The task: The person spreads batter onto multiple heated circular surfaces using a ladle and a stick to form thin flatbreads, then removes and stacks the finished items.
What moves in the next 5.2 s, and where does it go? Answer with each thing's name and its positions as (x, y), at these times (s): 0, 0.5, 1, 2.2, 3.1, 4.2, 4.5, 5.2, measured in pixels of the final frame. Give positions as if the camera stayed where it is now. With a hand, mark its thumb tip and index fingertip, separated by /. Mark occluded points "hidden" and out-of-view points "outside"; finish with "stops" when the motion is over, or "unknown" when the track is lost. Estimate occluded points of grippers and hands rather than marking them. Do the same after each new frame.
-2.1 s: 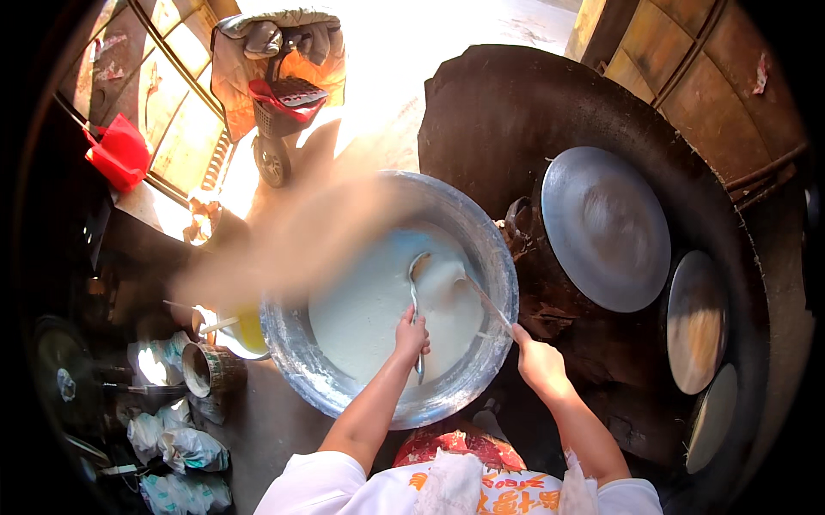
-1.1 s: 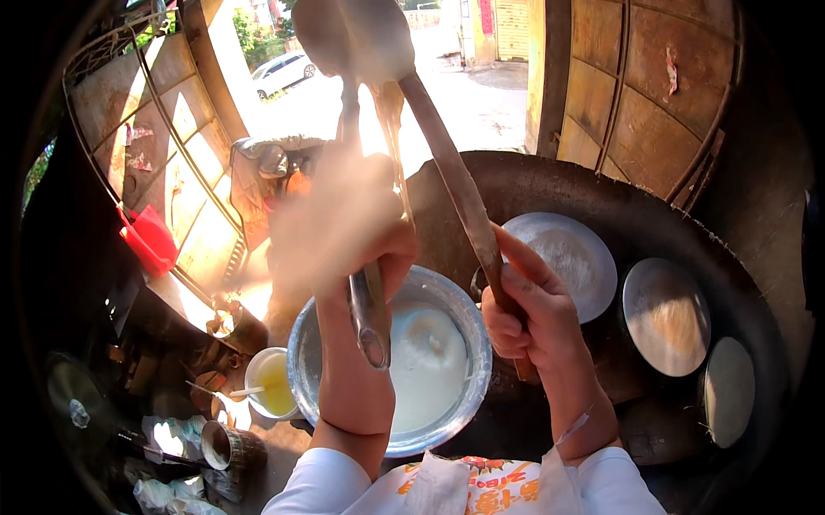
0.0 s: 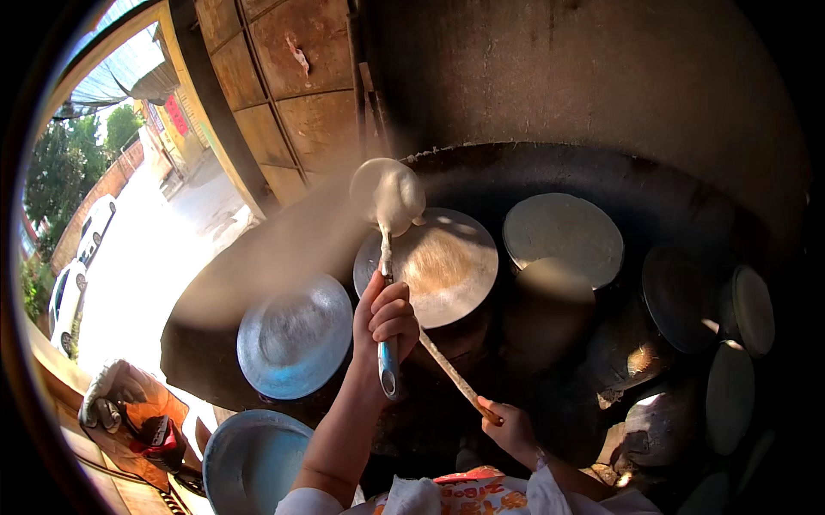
metal ladle: (385, 247) (454, 239) (423, 233) (384, 285) (404, 279) (389, 321) (405, 313) (308, 320)
flat wooden spreader stick: (445, 364) (492, 299) (476, 262) (425, 246) (414, 254) (437, 252) (456, 277) (432, 331)
left hand: (383, 270)/(377, 301) (448, 247)/(443, 265) (426, 248)/(420, 234) (380, 299)/(381, 316) (409, 314)/(424, 331) (403, 345)/(391, 333) (415, 336)/(405, 323) (310, 371)/(315, 401)
right hand: (486, 401)/(486, 379) (490, 351)/(495, 334) (483, 305)/(482, 289) (455, 280)/(446, 270) (453, 266)/(441, 263) (491, 256)/(477, 251) (508, 280)/(494, 276) (429, 345)/(435, 333)

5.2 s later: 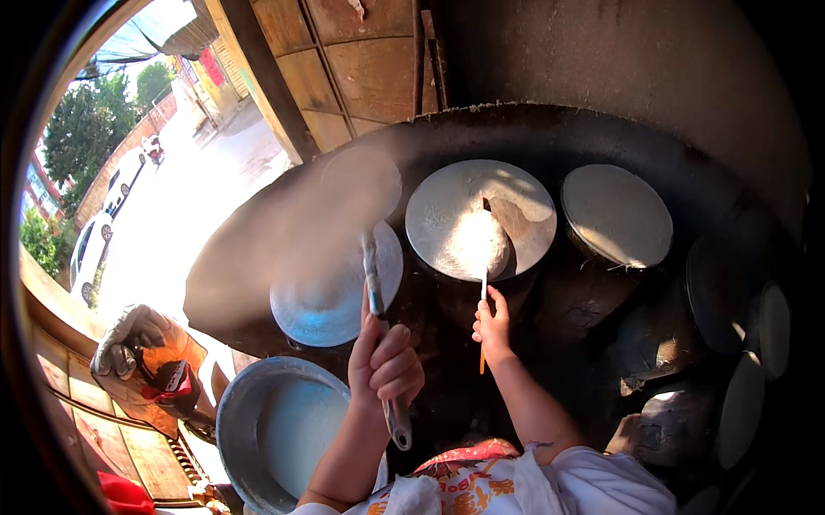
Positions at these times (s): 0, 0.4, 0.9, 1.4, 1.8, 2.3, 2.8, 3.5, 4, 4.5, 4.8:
metal ladle: (370, 257) (304, 241) (463, 101) (519, 188) (464, 203) (463, 214) (426, 204) (358, 257) (338, 237) (309, 264) (292, 283)
flat wooden spreader stick: (485, 286) (520, 295) (545, 275) (538, 225) (538, 215) (528, 284) (513, 235) (429, 265) (385, 248) (387, 257) (379, 259)
left hand: (364, 317)/(369, 353) (308, 424)/(359, 348) (490, 266)/(558, 217) (504, 207)/(512, 193) (459, 211)/(454, 228) (470, 220)/(470, 229) (407, 210)/(403, 239) (356, 265)/(352, 286) (339, 246)/(339, 247) (306, 269)/(303, 282) (291, 295)/(291, 317)
right hand: (481, 300)/(487, 289) (519, 323)/(517, 308) (564, 309)/(556, 302) (558, 268)/(556, 253) (558, 263)/(555, 250) (535, 308)/(532, 297) (524, 284)/(521, 267) (448, 311)/(448, 293) (415, 290)/(410, 279) (405, 295)/(398, 283) (397, 288)/(391, 277)

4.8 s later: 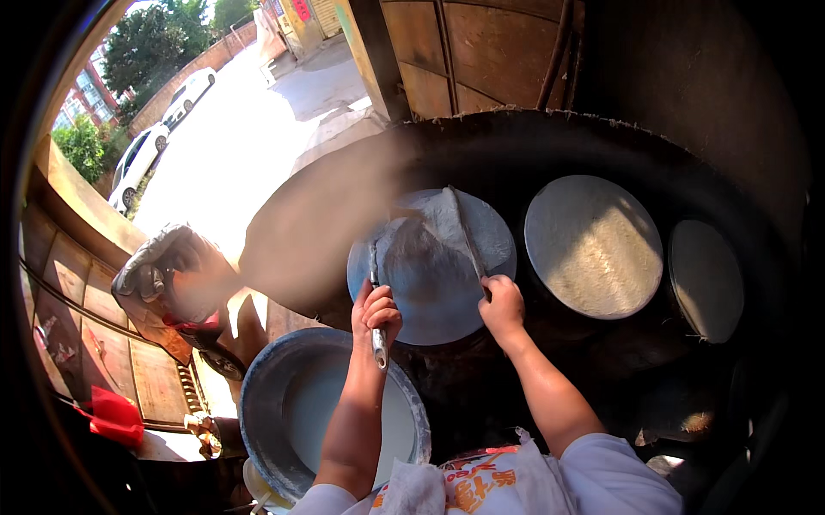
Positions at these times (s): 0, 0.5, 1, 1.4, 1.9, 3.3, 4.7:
metal ladle: (374, 264) (363, 273) (373, 283) (349, 316) (336, 339) (287, 389) (424, 287)
flat wooden spreader stick: (473, 254) (431, 235) (422, 235) (398, 255) (424, 278) (403, 345) (520, 273)
left hand: (369, 278)/(365, 305) (358, 294)/(367, 329) (374, 312)/(376, 306) (359, 343)/(352, 321) (349, 364)/(339, 344) (292, 407)/(294, 438) (418, 325)/(419, 296)
right hand: (486, 290)/(481, 277) (461, 272)/(450, 263) (469, 258)/(457, 249) (455, 267)/(443, 263) (488, 265)/(471, 262) (401, 364)/(407, 354) (530, 324)/(529, 307)

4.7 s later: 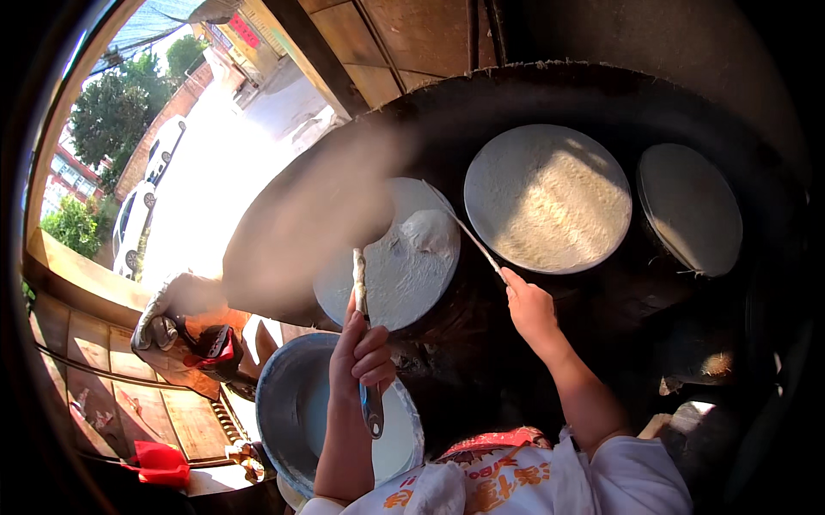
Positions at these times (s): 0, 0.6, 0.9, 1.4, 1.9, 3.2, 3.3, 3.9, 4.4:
metal ladle: (360, 277) (378, 272) (373, 295) (783, 329) (784, 353) (785, 273) (786, 267) (792, 267) (765, 306)
flat wooden spreader stick: (477, 242) (468, 289) (407, 275) (663, 344) (748, 387) (778, 337) (785, 330) (781, 316) (775, 303)
left hand: (357, 313)/(360, 286) (380, 274)/(384, 288) (373, 294)/(371, 322) (760, 352)/(766, 360) (781, 360)/(783, 355) (771, 283)/(780, 272) (774, 279)/(781, 267) (782, 269)/(781, 279) (754, 347)/(756, 318)
right hand: (497, 292)/(495, 274) (493, 322)/(488, 315) (458, 309)/(455, 287) (641, 425)/(653, 403) (733, 396)/(737, 392) (753, 372)/(761, 363) (756, 374)/(765, 364) (765, 360)/(768, 351) (766, 348)/(771, 337)

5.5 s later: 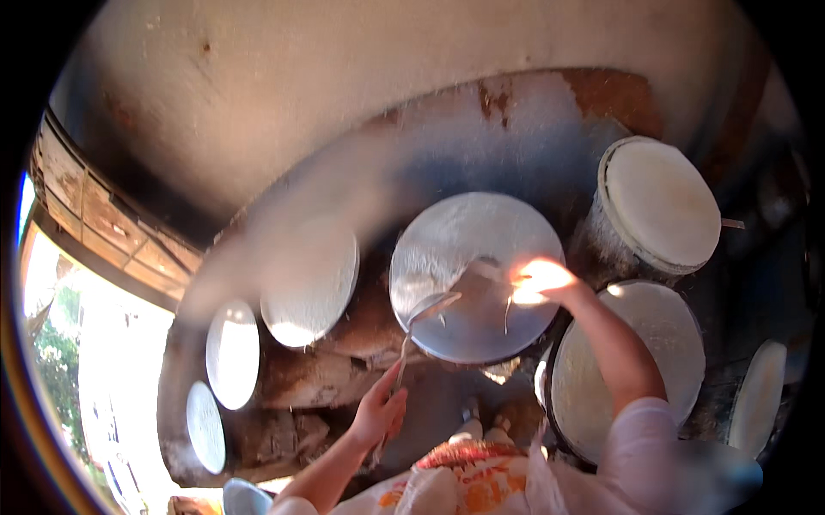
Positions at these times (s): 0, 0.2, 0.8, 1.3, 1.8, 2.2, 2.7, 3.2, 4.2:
metal ladle: (406, 345) (365, 335) (282, 315) (194, 351) (250, 318) (362, 309) (406, 285) (411, 281) (387, 311)
flat wooden spreader stick: (490, 268) (482, 256) (384, 305) (440, 360) (514, 359) (522, 340) (535, 280) (531, 343) (509, 348)
left hand: (395, 403)/(389, 371) (376, 374)/(368, 348) (280, 354)/(287, 325) (166, 414)/(188, 407) (232, 387)/(253, 346) (352, 346)/(360, 306) (390, 338)/(394, 296) (394, 311)/(407, 279) (391, 315)/(389, 304)
right hand: (522, 298)/(509, 284) (524, 299)/(518, 287) (386, 328)/(392, 325) (424, 381)/(432, 372) (498, 387)/(510, 372) (515, 384)/(513, 374) (534, 337)/(546, 322) (508, 384)/(518, 370) (541, 387)/(536, 368)

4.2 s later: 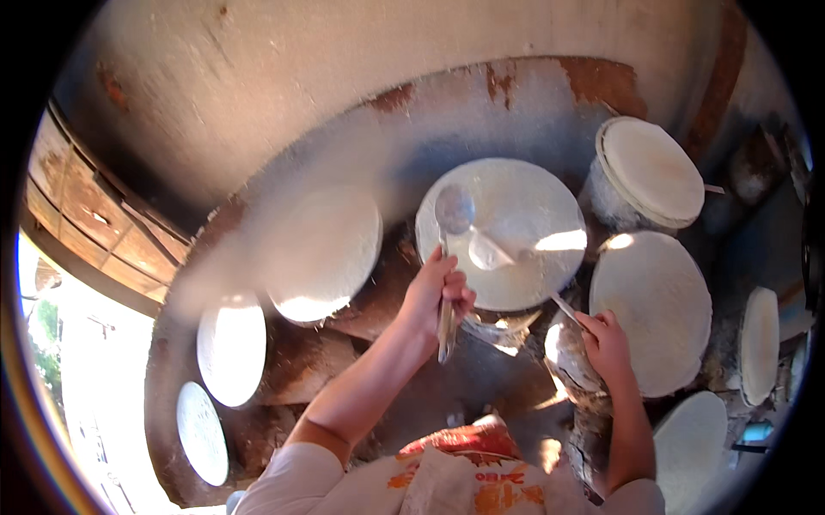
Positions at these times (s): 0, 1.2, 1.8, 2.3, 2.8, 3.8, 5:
metal ladle: (445, 251) (166, 474) outside outside outside hidden hidden
flat wooden spreader stick: (552, 294) (475, 263) (303, 465) (289, 511) (303, 511) hidden hidden
left hand: (451, 254)/(445, 245) (184, 504)/outside unknown
right hand: (585, 330)/(579, 311) (501, 301)/(503, 287) (368, 489)/(360, 486) (306, 511)/(295, 506) (316, 503)/(315, 497) outside unknown

